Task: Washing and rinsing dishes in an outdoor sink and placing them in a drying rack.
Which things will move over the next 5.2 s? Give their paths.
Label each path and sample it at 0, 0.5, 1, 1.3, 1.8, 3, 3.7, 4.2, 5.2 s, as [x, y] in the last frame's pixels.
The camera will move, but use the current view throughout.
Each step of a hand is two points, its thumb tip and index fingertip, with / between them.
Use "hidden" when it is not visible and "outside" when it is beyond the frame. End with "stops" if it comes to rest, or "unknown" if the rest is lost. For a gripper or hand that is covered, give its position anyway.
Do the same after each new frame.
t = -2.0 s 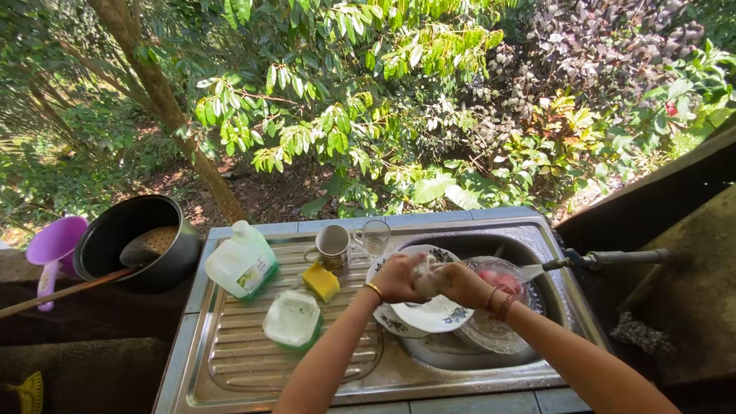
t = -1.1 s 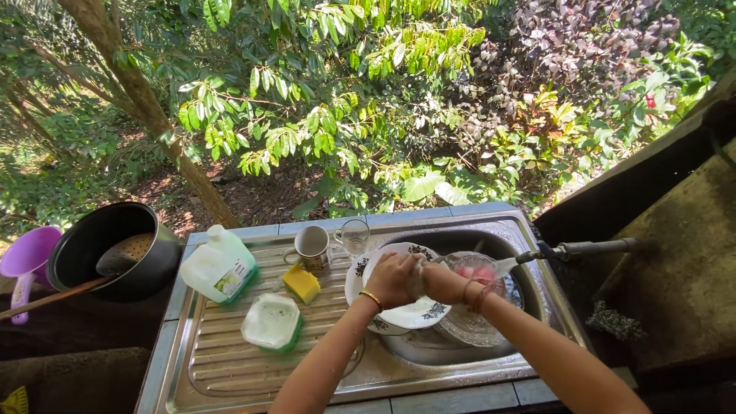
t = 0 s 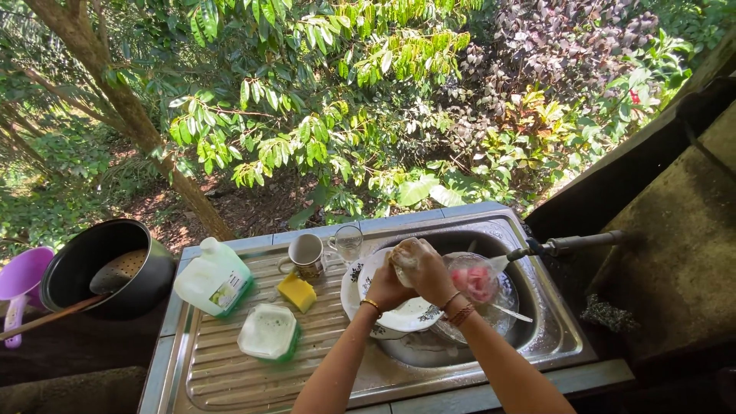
clear drinking glass: [403, 271] [417, 275] [410, 283] [402, 278] [395, 262] [329, 315] [416, 304] [471, 300] [493, 284]
worn brownish-yellow sponge: [407, 252] [425, 241] [427, 251] [418, 258] [401, 264] [271, 318] [262, 332] stops
left hand: [429, 290]/[404, 258] [408, 251]/[418, 251] [404, 259]/[423, 258] [399, 248]/[424, 250] [395, 249]/[410, 251] [291, 298]/[288, 292] [399, 281]/[419, 278] [456, 268]/[485, 285] [493, 266]/[490, 251]
right hand: [395, 262]/[395, 248] [421, 254]/[432, 250] [414, 260]/[420, 254] [404, 273]/[402, 266] [399, 287]/[391, 282] [258, 325]/[260, 316] [505, 251]/[497, 248] [489, 271]/[486, 260] [513, 266]/[510, 260]

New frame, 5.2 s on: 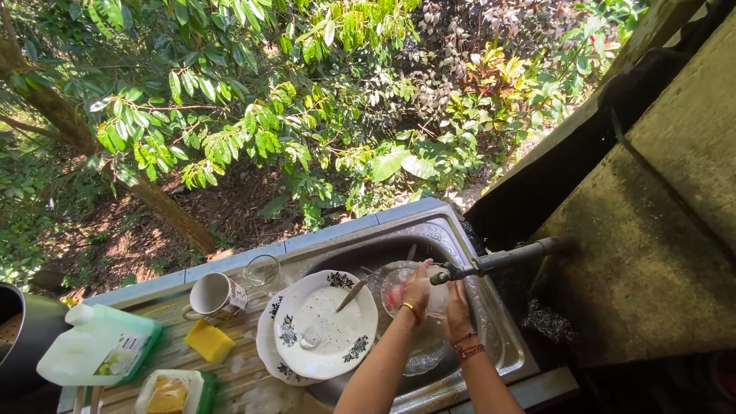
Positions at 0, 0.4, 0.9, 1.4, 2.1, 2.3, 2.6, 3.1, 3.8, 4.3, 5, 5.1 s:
clear drinking glass: [435, 294] [441, 289] [422, 298] [422, 296] [425, 277] [426, 283] [430, 276] [420, 300] [431, 280] [420, 295] [415, 281] [413, 279]
left hand: [437, 272]/[434, 254] [433, 261]/[436, 250] [405, 281]/[416, 275] [401, 301]/[406, 283] [377, 351]/[388, 337] [375, 358]/[387, 343] [370, 365]/[383, 348] [360, 370]/[374, 354] [355, 379]/[370, 365] [351, 385]/[365, 369] [342, 393]/[356, 376] [343, 392]/[356, 376]
right hand: [450, 278]/[451, 267] [454, 270]/[464, 260] [430, 283]/[436, 264] [436, 275]/[407, 278] [436, 266]/[404, 272] [444, 269]/[409, 273] [448, 261]/[417, 264] [426, 286]/[406, 292] [412, 296]/[435, 274] [404, 306]/[428, 279] [425, 270]/[405, 279] [424, 273]/[411, 274]

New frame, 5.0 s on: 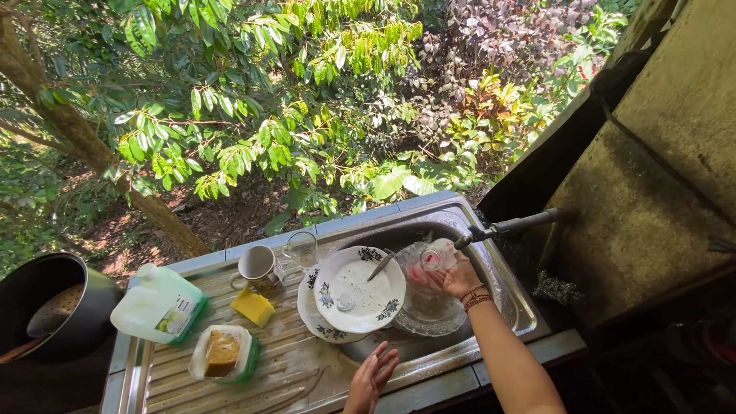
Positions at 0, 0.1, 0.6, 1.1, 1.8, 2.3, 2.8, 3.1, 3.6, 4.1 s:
clear drinking glass: [438, 256] [436, 255] [450, 257] [446, 253] [444, 266] [429, 257] [444, 259] [453, 266] [447, 268] [448, 271]
right hand: [448, 244]/[428, 256] [447, 246]/[433, 253] [447, 262]/[470, 242] [436, 270]/[449, 241] [435, 273]/[456, 247] [435, 244]/[419, 261] [452, 257]/[464, 249] [451, 261]/[467, 245] [435, 272]/[459, 247] [434, 275]/[454, 252]

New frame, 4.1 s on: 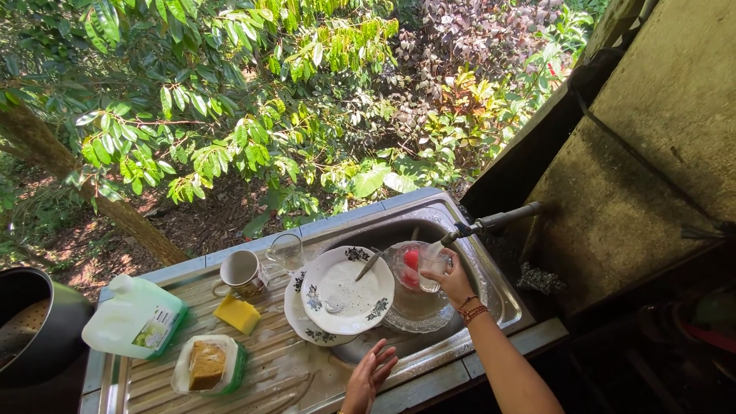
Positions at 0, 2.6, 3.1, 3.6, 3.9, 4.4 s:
clear drinking glass: [434, 268] outside hidden hidden hidden hidden
right hand: [420, 273]/[439, 249] outside outside [598, 363]/[606, 355] [430, 274]/[432, 266] [435, 257]/[437, 247]

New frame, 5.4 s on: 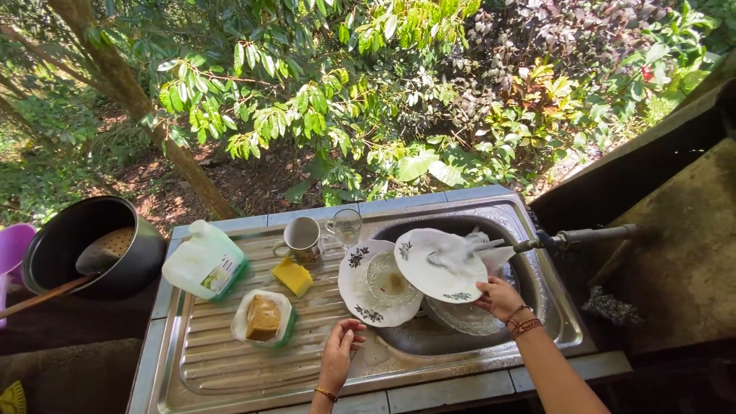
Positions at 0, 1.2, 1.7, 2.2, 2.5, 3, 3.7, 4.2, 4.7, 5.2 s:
white floral bowl: [440, 265] [439, 232] [420, 228] stops
metal spoon: [481, 246] [451, 221] hidden hidden hidden hidden hidden hidden hidden hidden
white scalloped floral plate: [378, 284] [378, 284] [378, 284] [378, 284] [378, 284] [389, 277] [389, 291] [396, 304] [402, 318] [404, 317]
small cut-glass dish: [392, 278] [392, 278] [392, 278] [392, 278] [392, 278] [401, 278] [400, 291] [412, 294] [420, 304] [431, 319]
left hand: [351, 331]/[359, 324] [367, 346]/[374, 338] [375, 349]/[382, 341] [377, 349]/[384, 341] [378, 344]/[386, 336] [365, 310]/[356, 301] [349, 320]/[337, 303] [355, 327]/[344, 309] [367, 337]/[356, 327] [383, 323]/[367, 314]
right hand: [474, 282]/[478, 283] [468, 222]/[474, 229] [447, 209]/[452, 216] [454, 210]/[453, 226] [458, 206]/[457, 215] [494, 262]/[491, 263] [500, 275]/[493, 272] [415, 324]/[413, 310] [414, 331]/[413, 328] [424, 329]/[426, 329]

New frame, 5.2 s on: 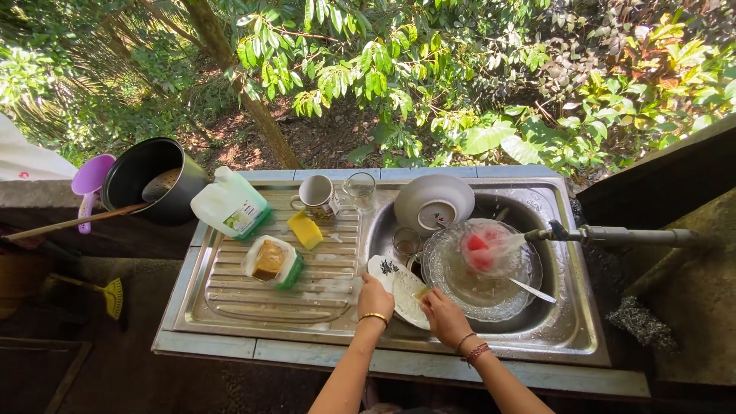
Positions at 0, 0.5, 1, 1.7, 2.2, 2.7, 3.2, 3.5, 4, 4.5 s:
small cut-glass dish: [416, 297] [419, 284] [412, 269] [412, 269] [412, 269] [412, 269] [412, 269] [412, 269] hidden hidden
clear glass tumbler: [406, 241] [406, 241] [407, 236] [499, 245] [504, 236] [500, 243] [501, 249] [498, 248] [413, 264] hidden
left hand: [382, 292]/[369, 280] [390, 304]/[378, 288] [383, 301]/[375, 291] [459, 269]/[462, 250] [521, 253]/[509, 236] [507, 224]/[492, 219] [509, 264]/[504, 227] [504, 250]/[497, 231] [419, 243]/[435, 256] [395, 282]/[398, 274]
right hand: [420, 305]/[423, 306] [431, 304]/[427, 302] [395, 248]/[421, 227] [495, 243]/[520, 245] [522, 245]/[525, 240] [522, 246]/[521, 238] [528, 254]/[527, 243] [524, 249]/[525, 244] [445, 223]/[448, 225] [295, 264]/[290, 257]

